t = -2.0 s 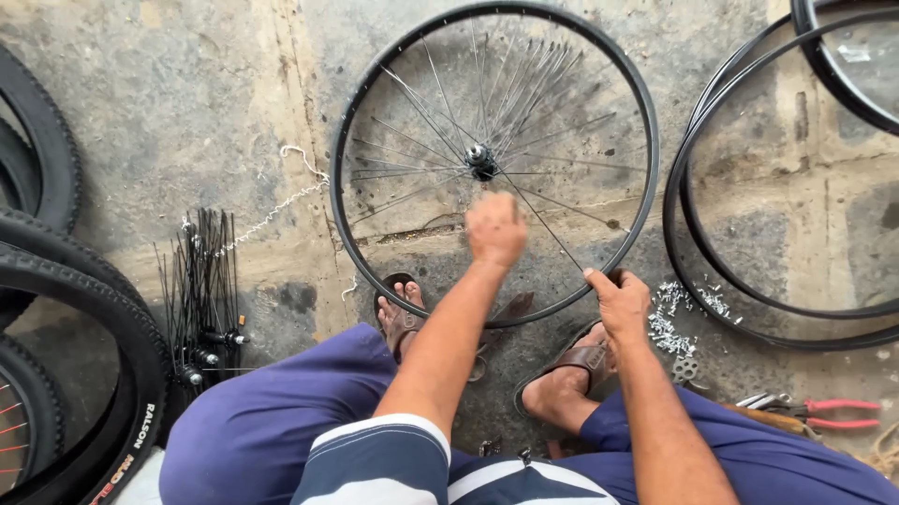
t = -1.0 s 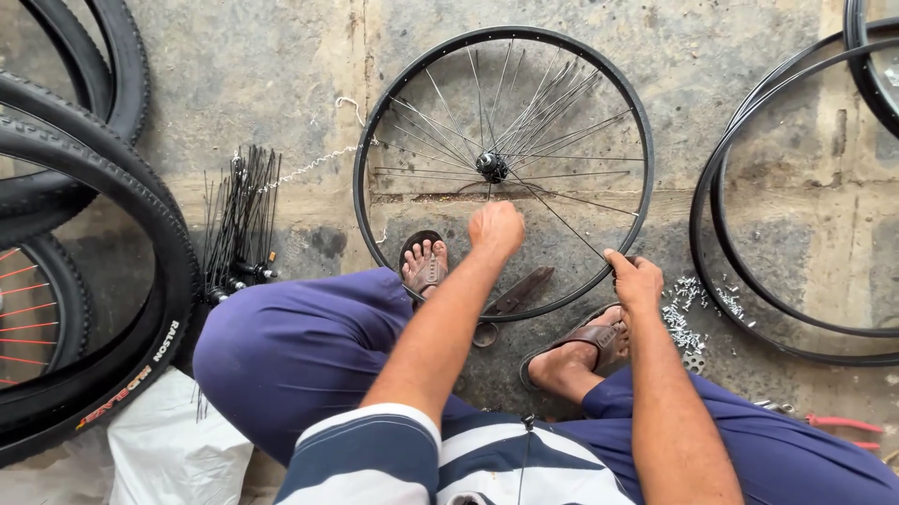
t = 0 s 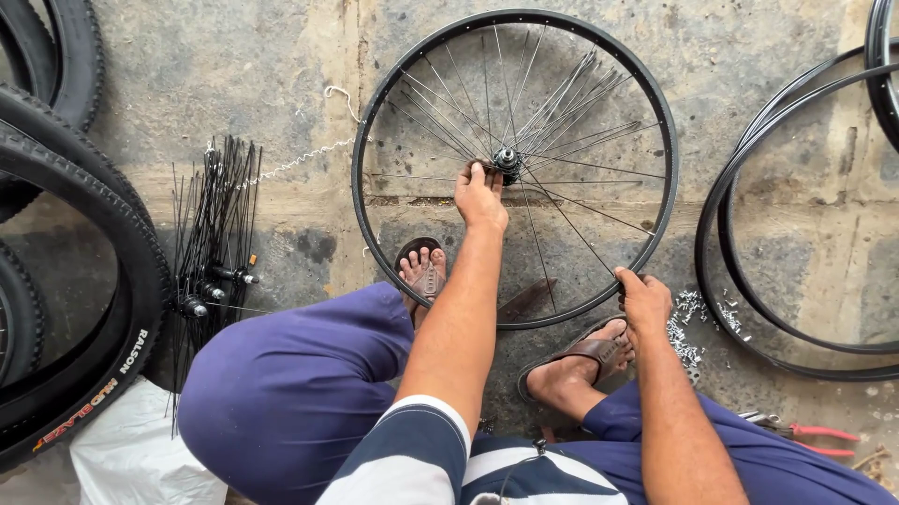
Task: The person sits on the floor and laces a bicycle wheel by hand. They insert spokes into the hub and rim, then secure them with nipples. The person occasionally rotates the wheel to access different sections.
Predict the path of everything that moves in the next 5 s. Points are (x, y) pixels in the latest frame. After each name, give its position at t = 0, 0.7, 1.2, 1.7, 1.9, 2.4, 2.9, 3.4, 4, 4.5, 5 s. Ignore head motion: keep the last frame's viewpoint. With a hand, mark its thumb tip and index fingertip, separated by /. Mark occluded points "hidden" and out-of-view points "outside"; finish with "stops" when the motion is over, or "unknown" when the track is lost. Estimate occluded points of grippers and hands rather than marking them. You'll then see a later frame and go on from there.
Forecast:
black bicycle wheel with hub and spokes: (510, 167) (488, 168) (490, 167) (503, 176) (507, 179) (509, 182) (503, 181) (505, 183) (502, 182) stops
handful of small silver spoke nipples: hidden hidden hidden (689, 315) (689, 318) (669, 322) (650, 328) hidden hidden hidden hidden
left hand: (471, 154)/(473, 150) (437, 199)/(434, 199) (572, 279)/(568, 287) (619, 270)/(625, 280) (620, 267)/(622, 279) (625, 269)/(627, 279) (619, 267)/(621, 278) (621, 267)/(624, 278) (619, 268)/(620, 278) (611, 261)/(591, 254) (609, 273)/(612, 260)
right hand: (619, 270)/(620, 282) (608, 251)/(613, 267) (628, 246)/(630, 259) (692, 303)/(697, 292) (708, 305)/(694, 295) (673, 309)/(672, 301) (643, 301)/(646, 292) (642, 302)/(647, 292) (640, 300)/(646, 292) (627, 293)/(628, 281) (629, 287)/(629, 278)

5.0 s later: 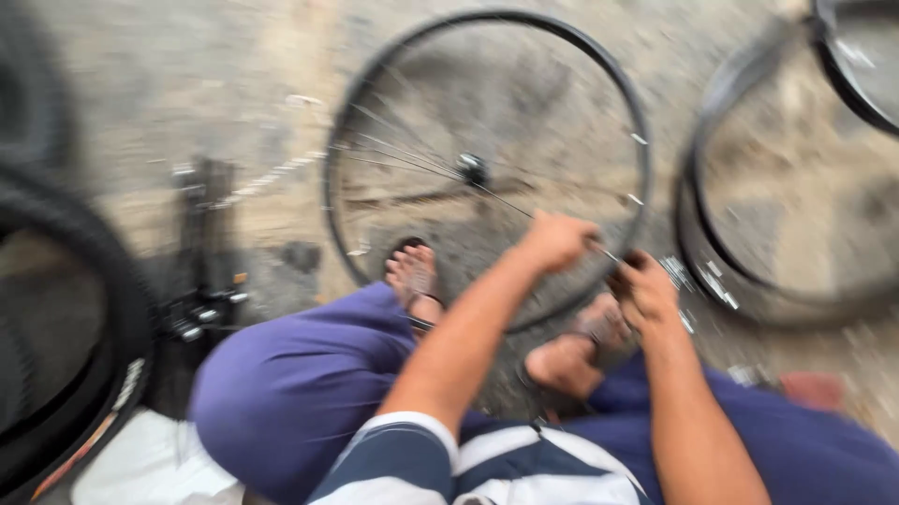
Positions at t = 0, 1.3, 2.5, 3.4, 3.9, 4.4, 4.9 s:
left hand: (595, 250)/(597, 238) (532, 95)/(538, 101) (413, 71)/(405, 54) (585, 241)/(583, 237) stops
right hand: (616, 262)/(615, 253) (626, 261)/(629, 251) (615, 295)/(619, 280) (589, 253)/(592, 244) (597, 256)/(597, 244) stops

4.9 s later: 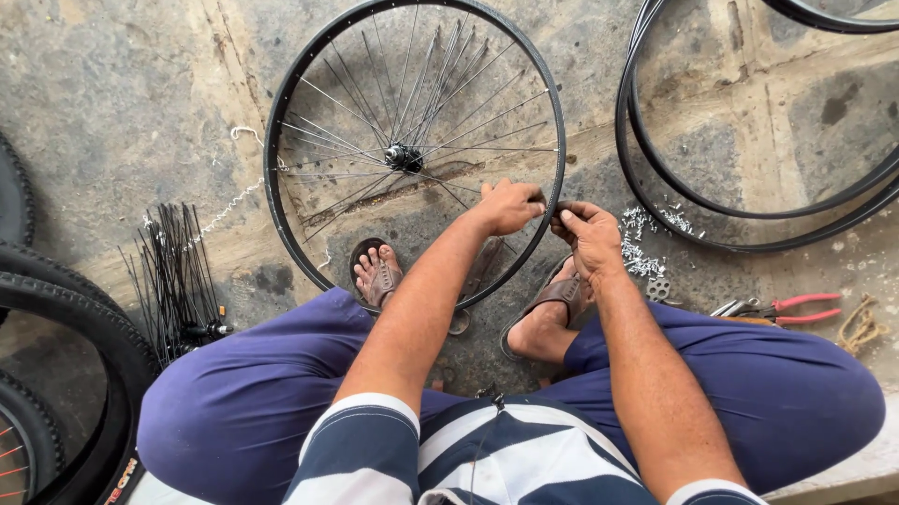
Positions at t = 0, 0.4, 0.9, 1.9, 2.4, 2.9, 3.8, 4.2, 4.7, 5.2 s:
black bicycle wheel with hub and spokes: (407, 156) (408, 156) (407, 156) (419, 151) (450, 144) (455, 143) (440, 139) (436, 139) (425, 141) (425, 141)
handful of small silver spoke nipples: hidden hidden hidden hidden (608, 253) hidden hidden hidden (579, 236) hidden
left hand: (544, 208)/(543, 208) (544, 204)/(539, 210) (544, 203)/(537, 209) (533, 226)/(532, 223) (578, 215)/(574, 212) (583, 215)/(580, 212) (572, 217)/(556, 205) (564, 209)/(541, 204) (537, 193)/(524, 190) (552, 218)/(555, 210)
right hand: (563, 213)/(560, 205) (563, 212)/(559, 205) (561, 212)/(557, 205) (584, 210)/(582, 204) (609, 239)/(610, 231) (608, 238)/(612, 229) (585, 231)/(583, 220) (573, 234)/(573, 217) (579, 220)/(570, 217) (565, 222)/(565, 220)

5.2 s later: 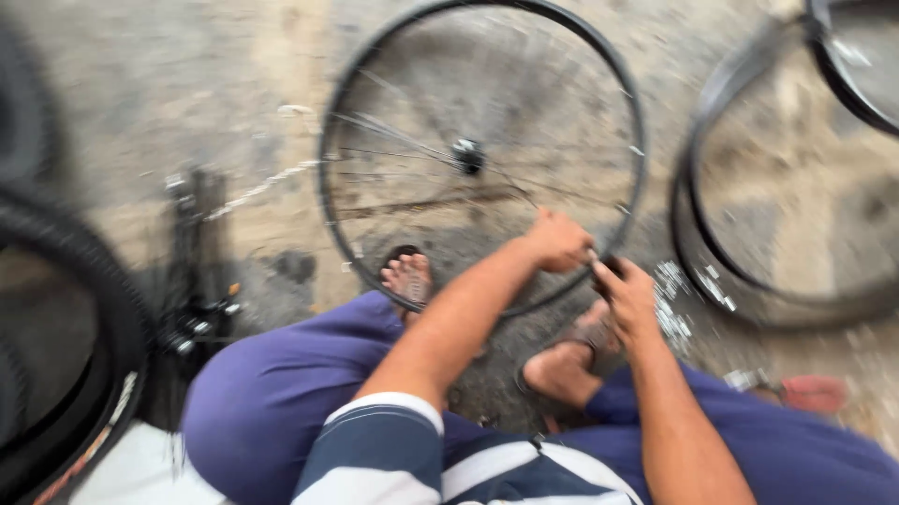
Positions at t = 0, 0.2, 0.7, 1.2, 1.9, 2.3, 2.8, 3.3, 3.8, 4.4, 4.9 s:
left hand: (586, 259)/(588, 251) (593, 251)/(593, 247) (605, 245)/(604, 242) (598, 255)/(599, 243) (600, 251)/(600, 246) (600, 247)/(597, 246) (555, 200)/(556, 197) (484, 211)/(474, 209) (432, 155)/(436, 150) (414, 171)/(409, 173) (399, 204)/(389, 215)
right hand: (598, 266)/(596, 263) (604, 260)/(600, 255) (617, 250)/(615, 245) (607, 255)/(604, 248) (614, 253)/(609, 247) (610, 255)/(607, 249) (592, 256)/(589, 267) (588, 238)/(579, 260) (594, 248)/(582, 269) (591, 240)/(579, 261) (579, 234)/(573, 258)

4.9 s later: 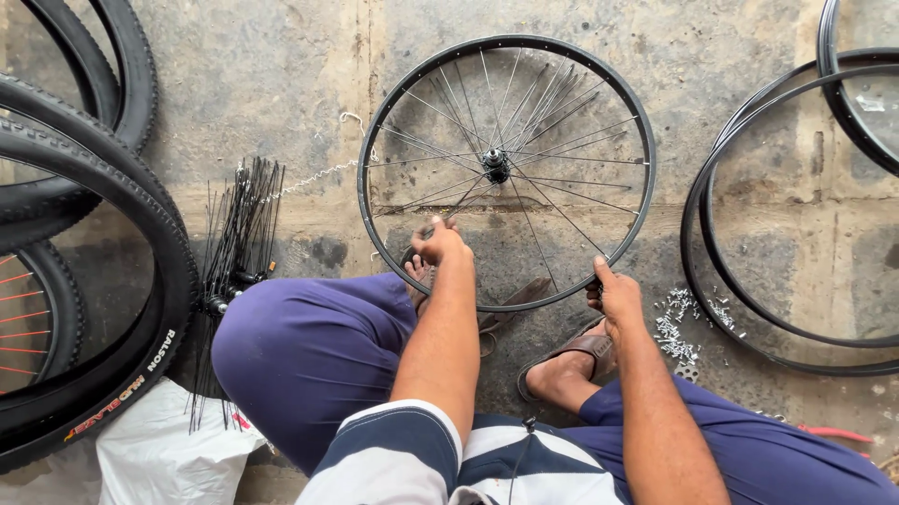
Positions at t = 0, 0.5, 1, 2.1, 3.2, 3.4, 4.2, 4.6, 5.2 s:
black bicycle wheel with hub and spokes: (500, 168) (498, 167) (501, 168) (520, 179) (517, 180) (517, 179) (507, 180) (508, 178) (519, 178)
left hand: (431, 211)/(422, 219) (526, 254)/(521, 260) (567, 276)/(563, 280) (624, 276)/(626, 284) (617, 276)/(619, 286) (617, 276)/(619, 286) (604, 279)/(592, 277) (610, 283)/(613, 277) (622, 278)/(624, 273)
right hand: (598, 257)/(591, 280) (585, 261)/(586, 275) (616, 260)/(608, 269) (654, 301)/(657, 301) (631, 301)/(634, 294) (630, 300)/(634, 294) (623, 297)/(633, 287) (625, 291)/(630, 282) (631, 286)/(636, 274)

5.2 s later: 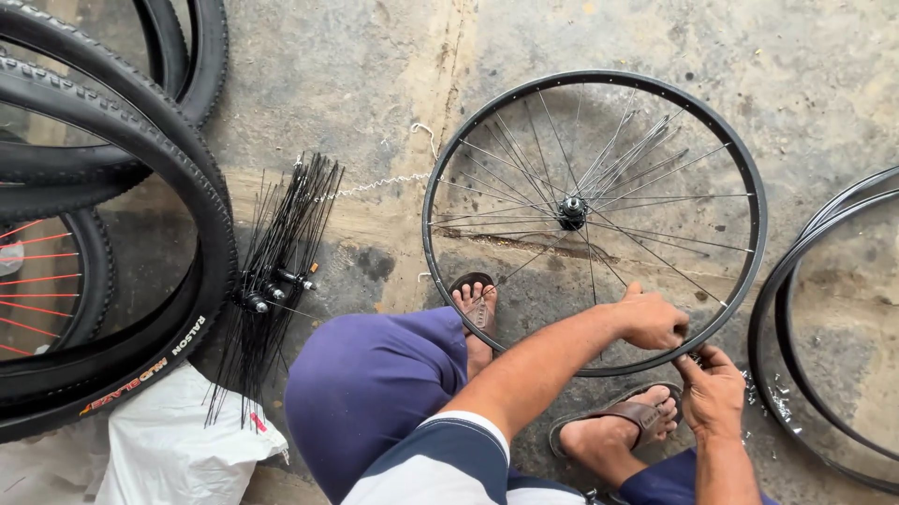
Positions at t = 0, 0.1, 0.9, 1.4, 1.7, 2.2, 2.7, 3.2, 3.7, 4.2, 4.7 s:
black bicycle wheel with hub and spokes: (580, 217) (580, 216) (582, 217) (571, 233) (573, 239) (573, 245) (554, 242) (560, 213) (574, 210) (592, 220) (595, 221)
handful of small silver spoke nipples: hidden hidden (697, 366) (680, 380) hidden hidden hidden (665, 362) (685, 369) (698, 397) hidden
left hand: (679, 346)/(680, 340) (676, 343)/(676, 342) (682, 343)/(679, 341) (539, 103)/(528, 100) (485, 108)/(487, 102) (484, 118)/(481, 113) (584, 107)/(575, 92) (643, 299)/(635, 307) (622, 336)/(621, 334) (667, 346)/(659, 334) (670, 349)/(660, 336)
right hand: (682, 353)/(689, 341) (683, 354)/(690, 342) (705, 343)/(705, 338) (697, 354)/(683, 358) (691, 373)/(679, 376) (695, 380)/(682, 382) (693, 375)/(672, 376) (672, 351)/(665, 335) (691, 349)/(696, 348) (699, 378)/(705, 377) (679, 381)/(692, 377)

